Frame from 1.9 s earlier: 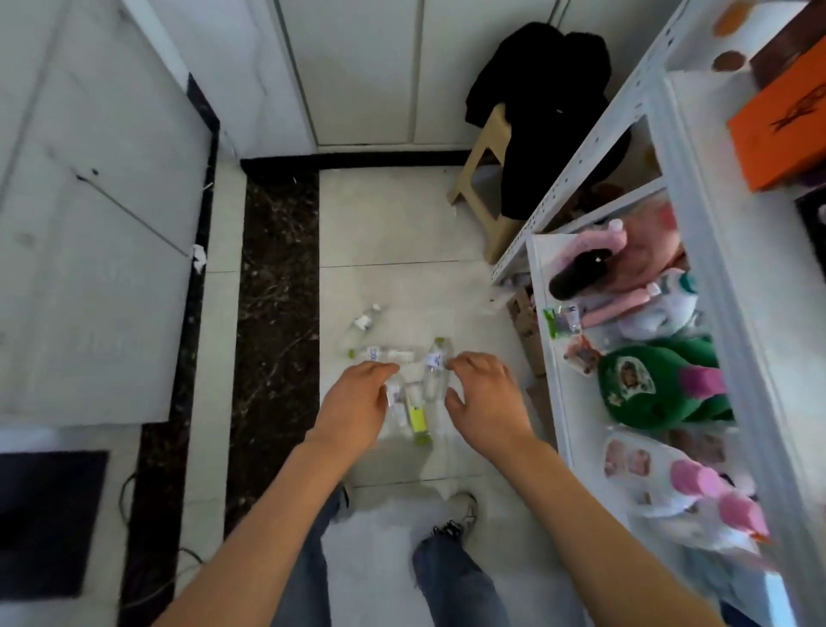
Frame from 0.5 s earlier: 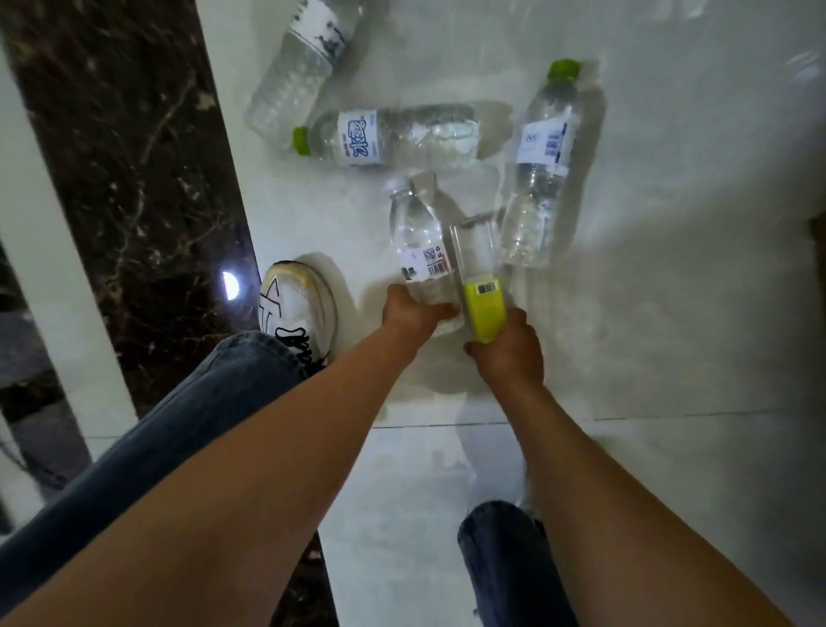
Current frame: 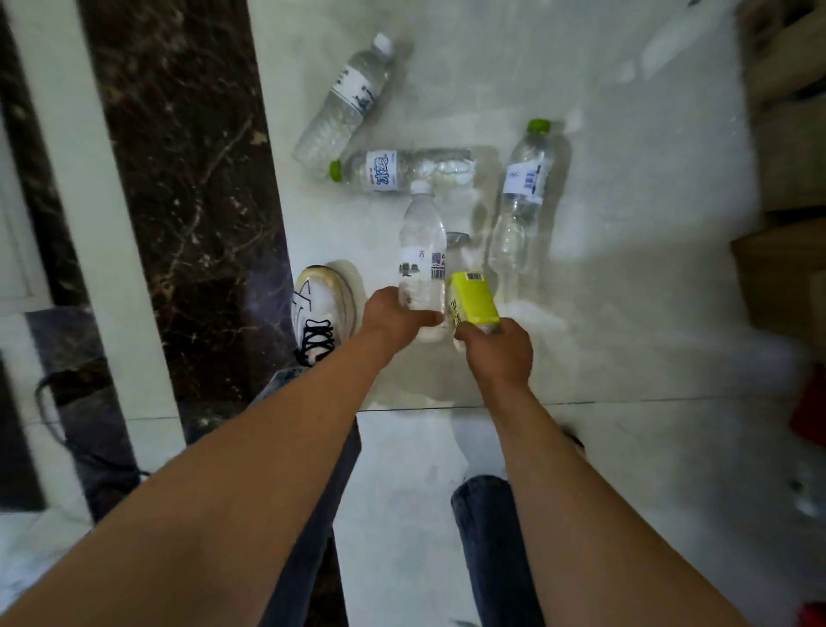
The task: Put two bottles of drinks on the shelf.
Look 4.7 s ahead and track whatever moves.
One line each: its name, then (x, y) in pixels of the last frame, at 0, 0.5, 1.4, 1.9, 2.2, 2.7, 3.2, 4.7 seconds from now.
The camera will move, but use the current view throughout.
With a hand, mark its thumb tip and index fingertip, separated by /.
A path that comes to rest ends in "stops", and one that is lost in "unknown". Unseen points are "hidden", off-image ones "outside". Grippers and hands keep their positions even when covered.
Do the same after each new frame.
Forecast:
left hand: (441, 318)/(419, 311) outside unknown

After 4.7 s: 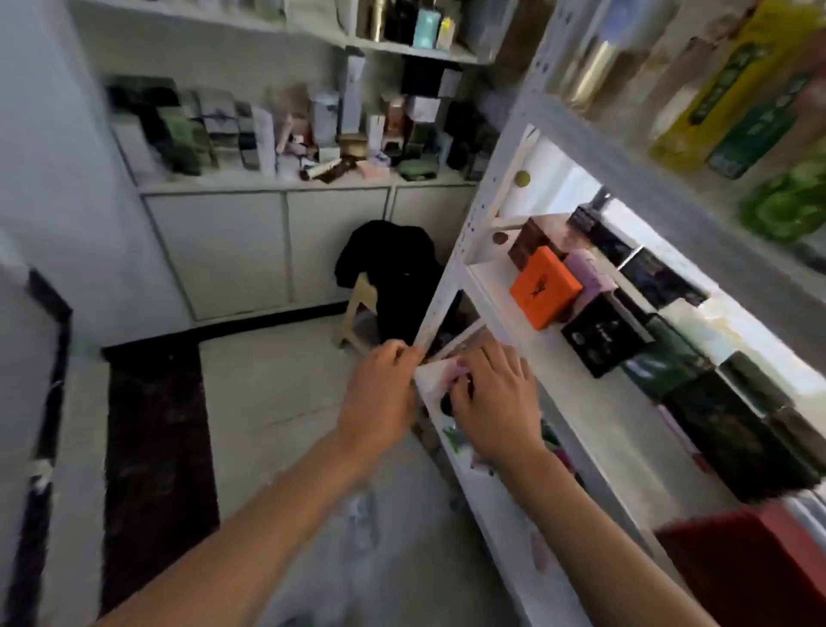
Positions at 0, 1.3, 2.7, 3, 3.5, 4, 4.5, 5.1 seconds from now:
green-capped water bottle: hidden (297, 506) (304, 475) (308, 414) (327, 239) (499, 44) outside outside
green-capped water bottle: (360, 517) (360, 517) (337, 479) (337, 418) (376, 254) (585, 64) outside outside
left hand: (406, 381)/(419, 358) (314, 531)/(313, 540) (317, 493)/(297, 481) (317, 439)/(299, 420) (345, 276)/(322, 248) (521, 116)/(487, 46) outside outside
right hand: (466, 379)/(467, 374) (339, 514)/(348, 504) (322, 491)/(339, 484) (327, 421)/(335, 419) (355, 266)/(383, 252) (529, 66)/(610, 62) outside outside

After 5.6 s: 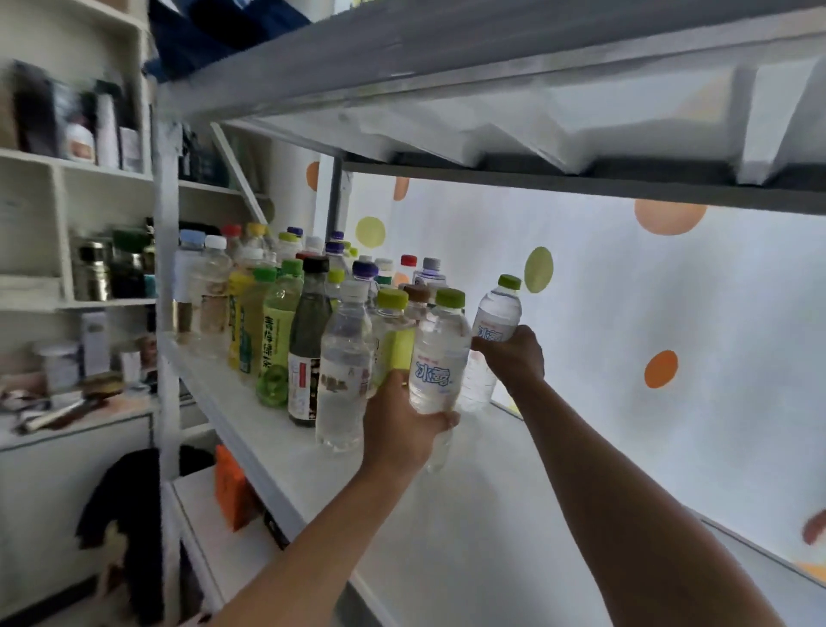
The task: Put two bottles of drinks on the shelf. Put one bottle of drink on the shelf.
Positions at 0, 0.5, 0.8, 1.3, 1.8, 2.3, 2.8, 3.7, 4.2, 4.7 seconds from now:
green-capped water bottle: (438, 372) (454, 353) (463, 345) (470, 339) (463, 336) (446, 333) stops
green-capped water bottle: (489, 339) (487, 321) (492, 319) (495, 313) (491, 317) (491, 317) hidden hidden hidden hidden
left hand: (463, 417)/(427, 381) (470, 398)/(432, 339) (474, 385)/(436, 351) (472, 378)/(446, 363) (462, 373)/(435, 360) (397, 419)/(409, 386) outside outside outside outside
right hand: (462, 338)/(489, 340) (461, 337)/(482, 344) (478, 340)/(489, 346) (484, 340)/(485, 341) (484, 342)/(489, 345) (422, 406)/(422, 401) (18, 542)/(42, 528) outside outside outside

